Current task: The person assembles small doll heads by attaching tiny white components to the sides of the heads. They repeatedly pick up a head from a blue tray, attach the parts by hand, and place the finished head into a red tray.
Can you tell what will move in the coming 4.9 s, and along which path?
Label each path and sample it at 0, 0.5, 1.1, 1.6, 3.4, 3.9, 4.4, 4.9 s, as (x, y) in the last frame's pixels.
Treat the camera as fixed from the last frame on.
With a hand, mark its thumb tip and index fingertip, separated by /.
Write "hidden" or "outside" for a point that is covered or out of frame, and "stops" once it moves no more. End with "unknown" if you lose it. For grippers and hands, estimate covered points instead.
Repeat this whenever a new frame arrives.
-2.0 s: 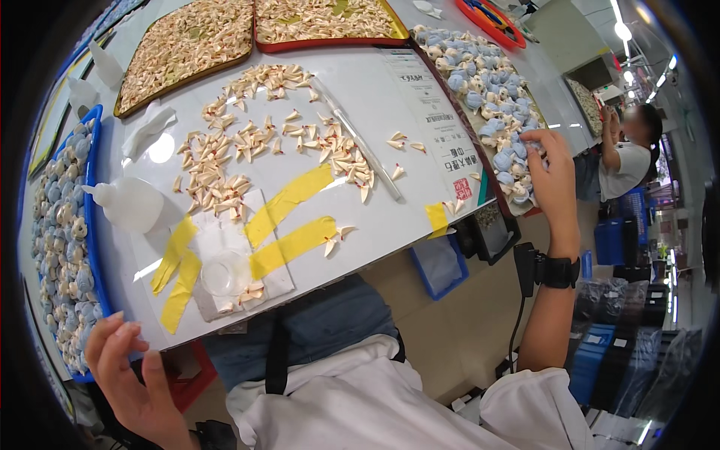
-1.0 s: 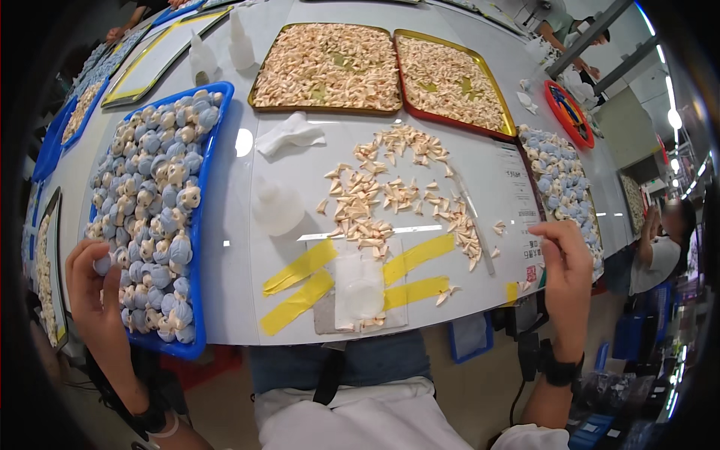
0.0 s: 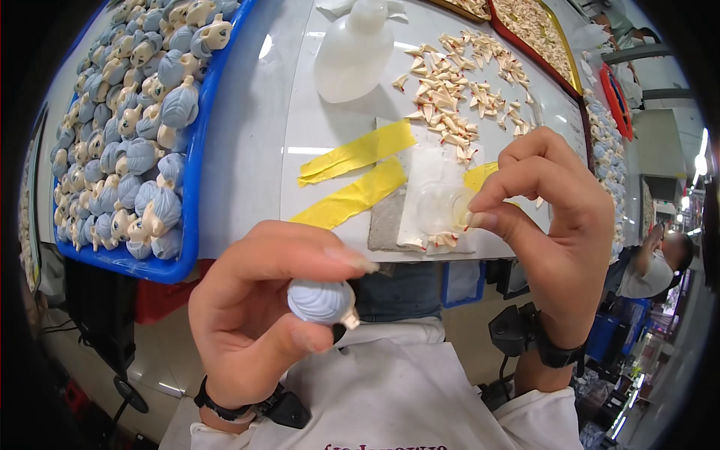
blue-haired doll head: (322, 301) (355, 325) (378, 336) (404, 330) (345, 295) (323, 295) (324, 301) (385, 325)
small white pointed doll ear: (467, 219) (517, 263) (535, 306) (467, 374) hidden hidden hidden hidden
small white pointed doll ear: (511, 229) (511, 229) (511, 229) (511, 229) (511, 229) (510, 231) (524, 225) (543, 215)
left hand: (346, 346)/(300, 243) (392, 399)/(333, 303) (384, 374)/(356, 311) (426, 381)/(406, 290) (386, 343)/(326, 257) (366, 338)/(304, 253) (363, 339)/(312, 265) (399, 349)/(399, 312)
right hand: (491, 215)/(499, 199) (519, 264)/(541, 240) (540, 316)/(542, 280) (463, 400)/(492, 343) (569, 214)/(573, 210) (526, 237)/(530, 218) (618, 226)/(623, 217) (543, 216)/(562, 205)

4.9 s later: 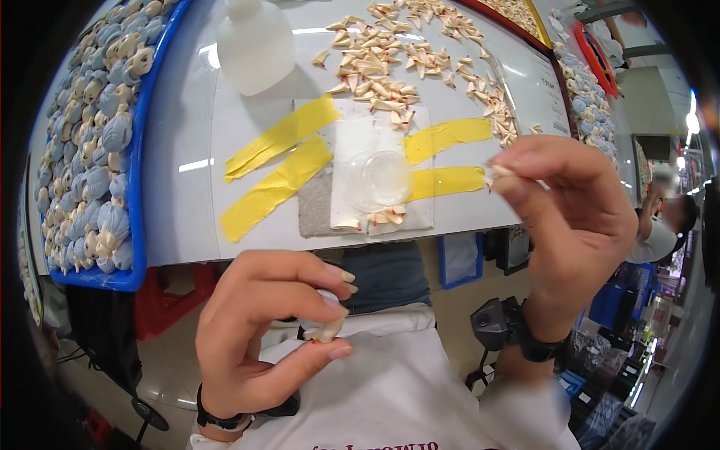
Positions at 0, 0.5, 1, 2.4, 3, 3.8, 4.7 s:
blue-haired doll head: (324, 317) (343, 314) (334, 329) (608, 188) hidden hidden hidden
blue-haired doll head: hidden hidden hidden hidden hidden (79, 160) (159, 266)
small white pointed doll ear: (498, 173) (385, 167) (393, 180) hidden hidden hidden hidden
small white pointed doll ear: hidden hidden hidden hidden (573, 191) hidden (517, 225)
left hand: (348, 344)/(332, 303) (355, 365)/(345, 353) (357, 393)/(322, 301) (352, 309)/(312, 250) (75, 180)/(65, 131) (87, 161)/(85, 133) (142, 298)/(146, 216)
right hand: (508, 177)/(526, 159) (442, 172)/(432, 163) (439, 187)/(440, 179) (611, 192)/(615, 176) (581, 199)/(582, 190) (600, 188)/(597, 172) (518, 224)/(529, 203)

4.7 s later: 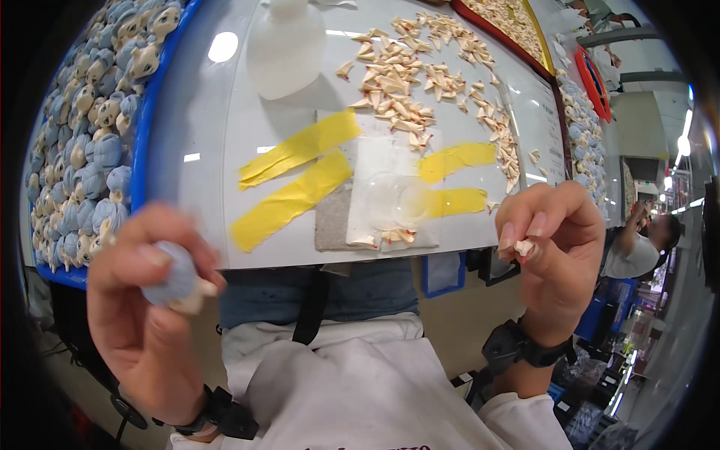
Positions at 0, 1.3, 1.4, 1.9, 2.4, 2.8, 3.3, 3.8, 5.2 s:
blue-haired doll head: (175, 279) (356, 326) (365, 335) (379, 315) (342, 326) (357, 315) (359, 309) (337, 311) (336, 310)
small white pointed doll ear: (523, 249) (420, 361) (413, 363) (400, 352) hidden hidden hidden hidden hidden
small white pointed doll ear: (493, 207) (493, 207) (493, 207) (493, 207) (493, 207) (493, 207) (493, 207) (489, 211) (415, 204)
small white pointed doll ear: hidden hidden hidden hidden hidden (547, 227) (549, 204) hidden hidden
left hand: (160, 317)/(157, 221) (374, 377)/(354, 288) (379, 377)/(363, 300) (409, 375)/(376, 323) (401, 391)/(336, 289) (395, 352)/(366, 287) (397, 342)/(360, 286) (383, 351)/(316, 283) (377, 374)/(323, 260)
right hand: (525, 248)/(535, 230) (409, 378)/(461, 337) (399, 381)/(446, 340) (415, 323)/(423, 344) (557, 234)/(573, 223) (554, 231)/(561, 223) (559, 209)/(564, 204) (501, 217)/(508, 210) (443, 215)/(447, 205)

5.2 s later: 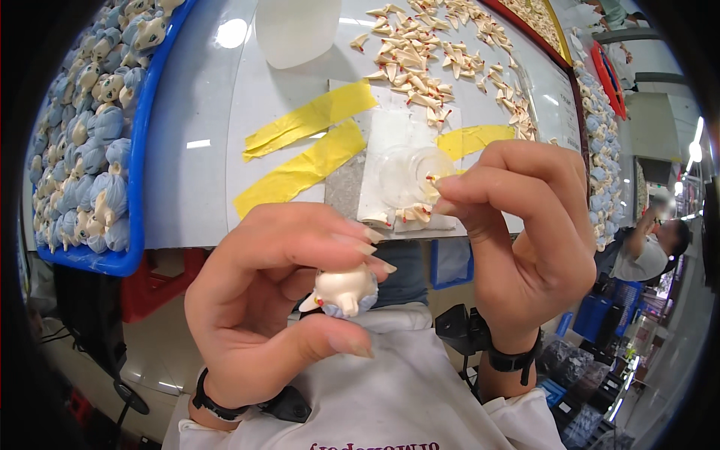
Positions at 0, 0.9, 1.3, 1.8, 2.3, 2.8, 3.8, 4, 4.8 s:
blue-haired doll head: (344, 290) (384, 316) (454, 286) (622, 216) hidden hidden hidden hidden hidden
blue-haired doll head: hidden hidden hidden hidden hidden hidden (55, 149) hidden (245, 273)
small white pointed doll ear: (434, 180) (414, 315) hidden hidden hidden hidden hidden hidden hidden
small white pointed doll ear: hidden hidden (563, 195) (563, 195) (573, 193) (585, 191) (570, 150) (564, 158) (435, 182)
left hand: (387, 366)/(332, 236) (420, 373)/(359, 274) (432, 340)/(419, 280) unknown
right hand: (463, 195)/(468, 183) (395, 328)/(437, 308) (436, 331)/(454, 248) (625, 216)/(632, 204) (572, 202)/(577, 199) (591, 200)/(594, 190) (569, 178)/(579, 167) (566, 166)/(579, 156) (474, 174)/(475, 153)

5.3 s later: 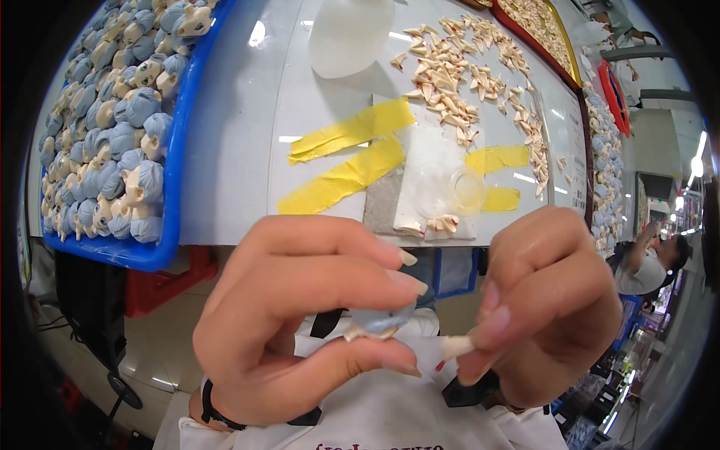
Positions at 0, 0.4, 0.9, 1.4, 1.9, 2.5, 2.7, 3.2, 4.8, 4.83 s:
blue-haired doll head: (378, 321) (419, 320) (345, 294) (397, 284) (382, 282) (344, 276) (363, 272) (371, 296) (425, 317) (426, 314)
small white pointed doll ear: (454, 348) (444, 360) hidden hidden hidden hidden hidden hidden hidden hidden
small white pointed doll ear: hidden hidden hidden hidden hidden (533, 200) (521, 228) (564, 206) (442, 318) (443, 314)
left hand: (408, 374)/(375, 285) (426, 384)/(420, 327) (393, 342)/(329, 254) (433, 340)/(382, 236) (421, 329)/(367, 233) (384, 318)/(322, 222) (410, 319)/(339, 222) (400, 336)/(360, 251) (448, 371)/(414, 284) (449, 369)/(415, 282)
right hand: (425, 370)/(485, 334) (450, 316)/(467, 363) (579, 237)/(589, 227) (564, 245)/(569, 237) (568, 246)/(573, 238) (530, 229)/(544, 206) (507, 251)/(529, 229) (555, 211)/(579, 206) (456, 302)/(467, 312) (458, 303)/(471, 309)

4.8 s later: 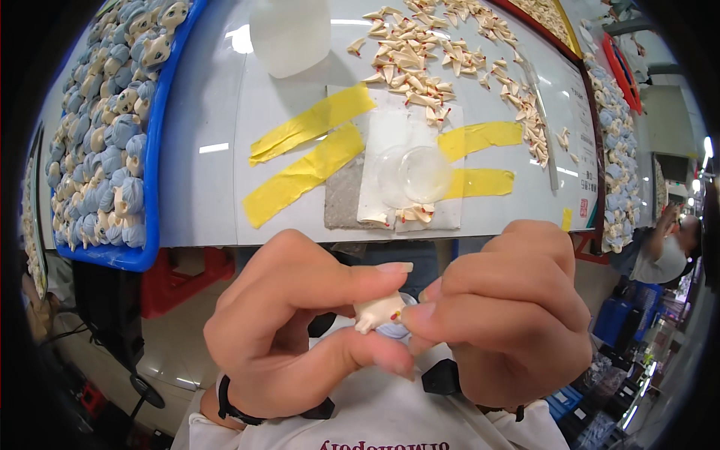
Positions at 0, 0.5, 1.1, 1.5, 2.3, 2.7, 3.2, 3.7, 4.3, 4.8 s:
blue-haired doll head: (384, 315) (511, 267) (637, 194) hidden hidden hidden hidden hidden hidden hidden
blue-haired doll head: hidden hidden hidden hidden (58, 159) (126, 311) (276, 277) (291, 294) (323, 273) (371, 318)
small white pointed doll ear: hidden hidden hidden hidden hidden hidden (543, 149) (460, 180) (441, 188) (394, 329)
left hand: (410, 376)/(373, 279) (438, 325)/(438, 267) (66, 203)/(57, 176) (78, 176)/(73, 154) (71, 164)/(61, 143) (166, 343)/(117, 293) (315, 346)/(280, 276) (316, 338)/(303, 267) (358, 351)/(328, 232) (381, 356)/(360, 280)
right hand: (424, 303)/(428, 313) (531, 277)/(540, 222) (629, 197)/(634, 177) (581, 171)/(587, 169) (604, 217)/(605, 215) (606, 195)/(609, 197) (549, 145)/(555, 125) (472, 166)/(484, 149) (463, 184)/(470, 171) (394, 299)/(413, 311)

